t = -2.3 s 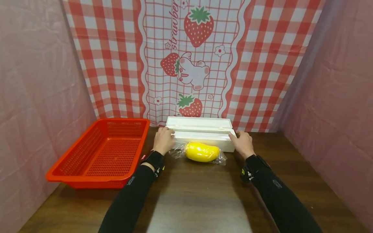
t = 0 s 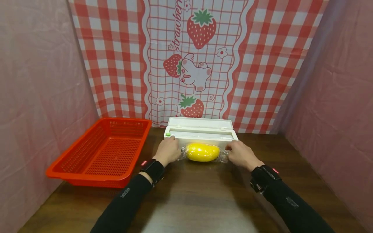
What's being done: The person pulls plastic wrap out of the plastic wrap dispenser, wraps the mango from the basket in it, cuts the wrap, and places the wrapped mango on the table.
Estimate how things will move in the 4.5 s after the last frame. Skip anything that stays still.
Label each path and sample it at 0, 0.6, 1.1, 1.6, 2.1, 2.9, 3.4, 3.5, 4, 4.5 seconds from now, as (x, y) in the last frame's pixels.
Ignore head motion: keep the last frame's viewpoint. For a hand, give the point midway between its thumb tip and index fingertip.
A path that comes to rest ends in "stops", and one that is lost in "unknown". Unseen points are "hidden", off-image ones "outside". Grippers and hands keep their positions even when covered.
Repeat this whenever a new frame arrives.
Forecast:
yellow mango in clear plastic wrap: (203, 152) (203, 152) (202, 156) (201, 162) (202, 168) (201, 169) (205, 165) (205, 164) (205, 152) (204, 146)
left hand: (183, 146) (205, 152) (204, 155) (204, 164) (204, 171) (205, 171) (200, 158) (199, 151) (182, 127) (185, 126)
right hand: (229, 151) (208, 150) (205, 157) (202, 164) (202, 171) (203, 171) (211, 169) (211, 168) (209, 158) (207, 152)

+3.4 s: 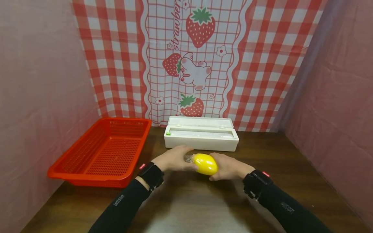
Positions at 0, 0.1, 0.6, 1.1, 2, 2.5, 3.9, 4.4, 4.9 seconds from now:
yellow mango in clear plastic wrap: (205, 164) (206, 163) (206, 152) (204, 145) (200, 150) (200, 153) (201, 166) stops
left hand: (200, 157) (199, 151) (182, 126) (185, 125) (199, 130) (201, 131) (204, 169) stops
right hand: (211, 168) (211, 167) (210, 157) (207, 151) (201, 155) (201, 158) (206, 169) stops

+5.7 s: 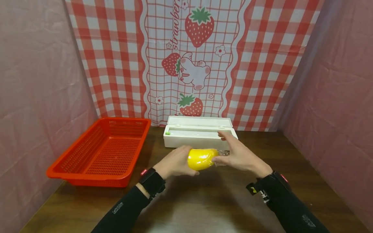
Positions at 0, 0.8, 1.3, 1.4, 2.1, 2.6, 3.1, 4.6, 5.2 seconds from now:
yellow mango in clear plastic wrap: (201, 159) (198, 147) (204, 150) (204, 150) (206, 158) (203, 162) (201, 166) (199, 168) (198, 165)
left hand: (201, 163) (202, 154) (207, 156) (206, 157) (205, 161) (203, 164) (203, 168) (201, 171) (197, 164)
right hand: (217, 146) (226, 138) (218, 137) (218, 137) (216, 142) (212, 151) (208, 159) (201, 161) (204, 164)

